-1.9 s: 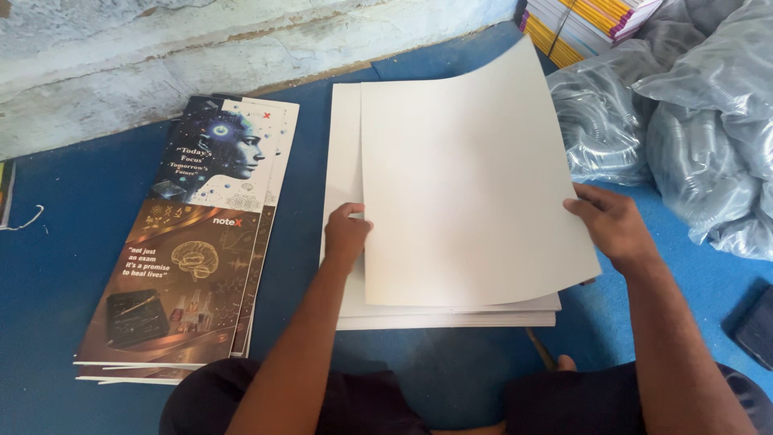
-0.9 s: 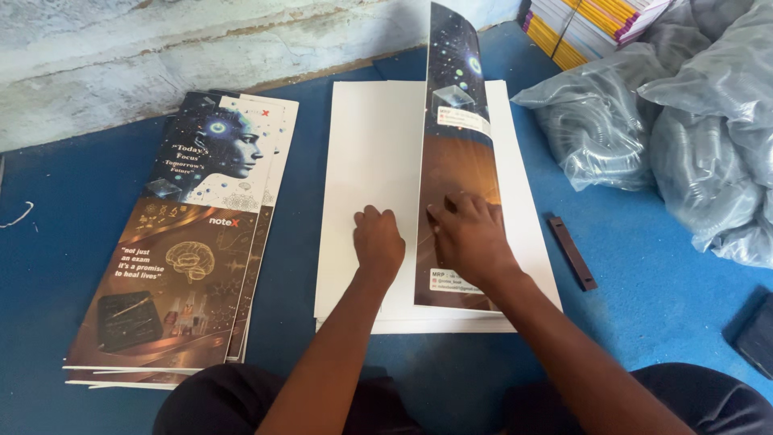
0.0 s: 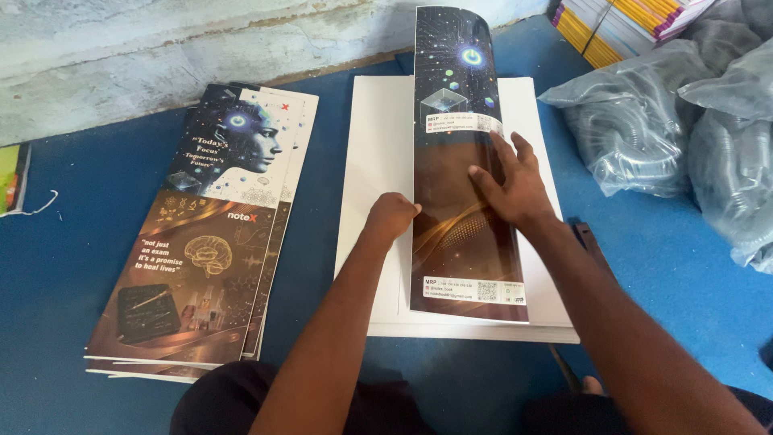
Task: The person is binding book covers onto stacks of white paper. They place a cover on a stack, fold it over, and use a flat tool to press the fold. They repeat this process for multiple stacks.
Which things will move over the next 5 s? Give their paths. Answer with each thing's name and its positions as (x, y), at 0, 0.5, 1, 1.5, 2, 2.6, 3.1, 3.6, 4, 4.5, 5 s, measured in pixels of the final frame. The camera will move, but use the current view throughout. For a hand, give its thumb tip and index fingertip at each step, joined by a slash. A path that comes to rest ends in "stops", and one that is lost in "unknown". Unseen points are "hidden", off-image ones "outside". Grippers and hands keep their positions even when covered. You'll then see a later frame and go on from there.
printed notebook cover sheet: (465, 175) (462, 185) (459, 188) (457, 190) (459, 191) (458, 191) (457, 192) (454, 190) (455, 190) (441, 185) (440, 185)
left hand: (419, 207)/(411, 214) (415, 215)/(398, 214) (412, 212)/(398, 213) (418, 208)/(396, 213) (413, 207)/(399, 210) (418, 211)/(416, 204) (445, 230)/(429, 192) (440, 232)/(437, 187) (436, 233)/(437, 188) (421, 228)/(423, 185) (421, 224)/(424, 184)
right hand: (472, 170)/(498, 133) (465, 187)/(492, 149) (458, 193)/(485, 151) (454, 196)/(481, 154) (454, 197)/(479, 159) (452, 198)/(476, 161) (456, 188)/(473, 150) (454, 195)/(471, 158) (466, 191)/(478, 159) (560, 220)/(568, 201) (595, 271)/(604, 257)

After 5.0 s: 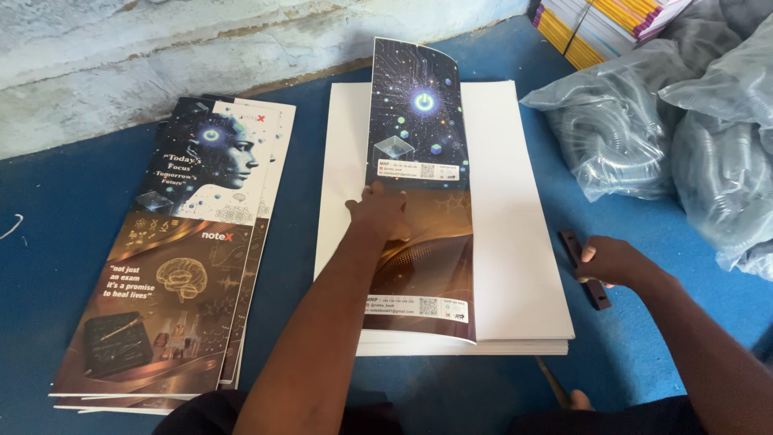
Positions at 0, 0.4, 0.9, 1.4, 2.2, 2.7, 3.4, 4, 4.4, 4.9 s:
flat dark brown folding tool: (585, 269) (532, 217) (460, 224) (469, 163) (452, 88) (447, 105) (453, 176) (453, 182) (452, 179) (460, 228)
left hand: (401, 238)/(403, 195) (404, 239)/(402, 192) (406, 232)/(401, 194) (405, 233)/(402, 189) (409, 230)/(401, 185) (406, 232)/(399, 186) (409, 234)/(401, 187) (402, 237)/(401, 184) stops
right hand: (578, 277)/(587, 262) (544, 228)/(538, 201) (484, 240)/(456, 226) (480, 173)/(458, 165) (467, 108)/(457, 96) (480, 120)/(456, 108) (478, 191)/(459, 174) (471, 191)/(456, 179) (481, 190)/(458, 178) (487, 232)/(462, 223)

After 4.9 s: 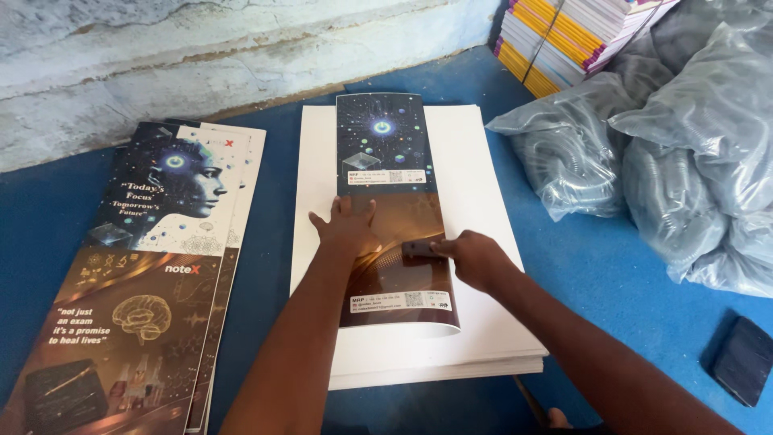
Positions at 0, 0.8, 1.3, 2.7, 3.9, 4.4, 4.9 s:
printed notebook cover sheet: (389, 205) (386, 208) (385, 206) (397, 232) (193, 219) (144, 241) (120, 248)
flat dark brown folding tool: (430, 249) (434, 331) (446, 336) (541, 272) stops
left hand: (376, 248)/(371, 201) (381, 236)/(366, 199) (374, 237)/(361, 203) (387, 255)/(368, 224) (164, 186)/(187, 160) (76, 249)/(76, 211) (111, 281)/(62, 261)
right hand: (456, 252)/(432, 243) (466, 333)/(435, 317) (470, 330)/(442, 321) (443, 290)/(446, 271) (446, 286)/(449, 250) (462, 280)/(498, 247) (468, 280)/(509, 269)

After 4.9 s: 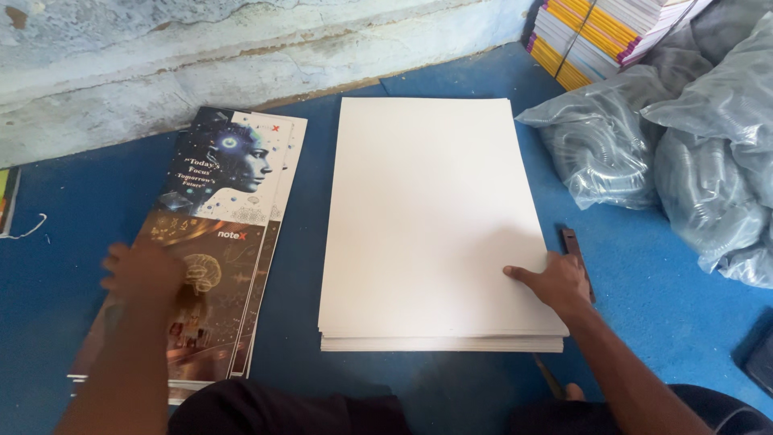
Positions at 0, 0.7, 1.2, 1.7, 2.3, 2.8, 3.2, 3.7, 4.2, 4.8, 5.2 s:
printed notebook cover sheet: (432, 209) (432, 209) (432, 208) (451, 205) (483, 211) (465, 210) (475, 191) (453, 190) (453, 199) (443, 202) (441, 204)
left hand: (182, 259)/(144, 239) (338, 242)/(331, 245) (333, 239)/(325, 232) (355, 245)/(352, 230) (386, 244)/(383, 235) (391, 242)/(390, 244) (404, 236)/(406, 233) (417, 210)/(409, 225) (417, 219)/(402, 228) (401, 227)/(388, 226) (397, 227)/(388, 225)
right hand: (504, 274)/(545, 266) (497, 271)/(542, 246) (508, 258)/(538, 260) (554, 246)/(558, 245) (575, 220)/(578, 222) (491, 229)/(516, 217) (439, 248)/(458, 234) (423, 242)/(428, 229) (458, 201)/(483, 165) (440, 208)/(467, 169) (437, 210)/(464, 170)

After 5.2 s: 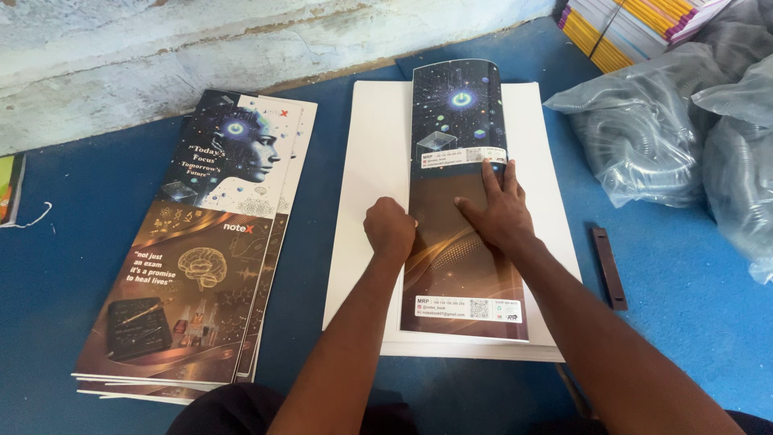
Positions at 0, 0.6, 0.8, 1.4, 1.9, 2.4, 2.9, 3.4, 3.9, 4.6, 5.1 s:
flat dark brown folding tool: (609, 268) (609, 268) (609, 268) (609, 268) (609, 268) (609, 268) (617, 261) (536, 202) (495, 204) (486, 124) (485, 77)
left hand: (413, 220)/(403, 218) (410, 215)/(403, 214) (417, 212)/(410, 204) (446, 244)/(434, 204) (435, 249)/(430, 195) (431, 250)/(426, 195) (430, 250)/(426, 191) (431, 250)/(429, 192) (431, 250)/(433, 193) stops
right hand: (457, 203)/(489, 159) (454, 205)/(485, 161) (453, 206)/(484, 163) (456, 212)/(482, 174) (503, 196)/(503, 186) (582, 227)/(586, 210) (603, 270)/(620, 249) (540, 223)/(531, 198) (522, 225)/(493, 212) (515, 162)/(491, 147) (508, 120)/(496, 112)

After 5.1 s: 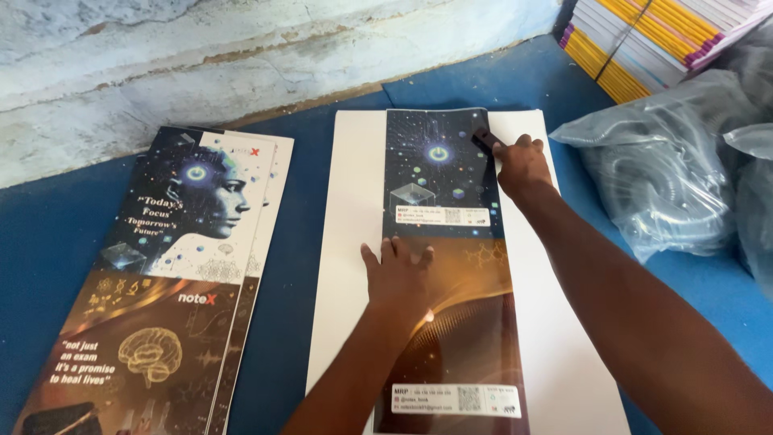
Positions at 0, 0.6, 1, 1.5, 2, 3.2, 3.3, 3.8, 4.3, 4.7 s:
flat dark brown folding tool: (492, 145) (478, 121) (484, 171) (515, 283) (527, 326) outside outside outside outside outside
left hand: (430, 321)/(428, 248) (426, 316)/(425, 247) (428, 319)/(425, 245) (424, 315)/(422, 244) (426, 306)/(422, 235) (424, 303)/(420, 234) (423, 303)/(420, 235) (420, 282)/(412, 243) (417, 298)/(416, 267) (412, 292)/(411, 281)
right hand: (507, 162)/(493, 150) (513, 145)/(491, 130) (518, 178)/(488, 161) (518, 233)/(487, 217) (522, 245)/(487, 226) (532, 380)/(491, 360) (535, 400)/(490, 380) (539, 426)/(494, 402) (606, 347)/(595, 309) (620, 331)/(616, 307)

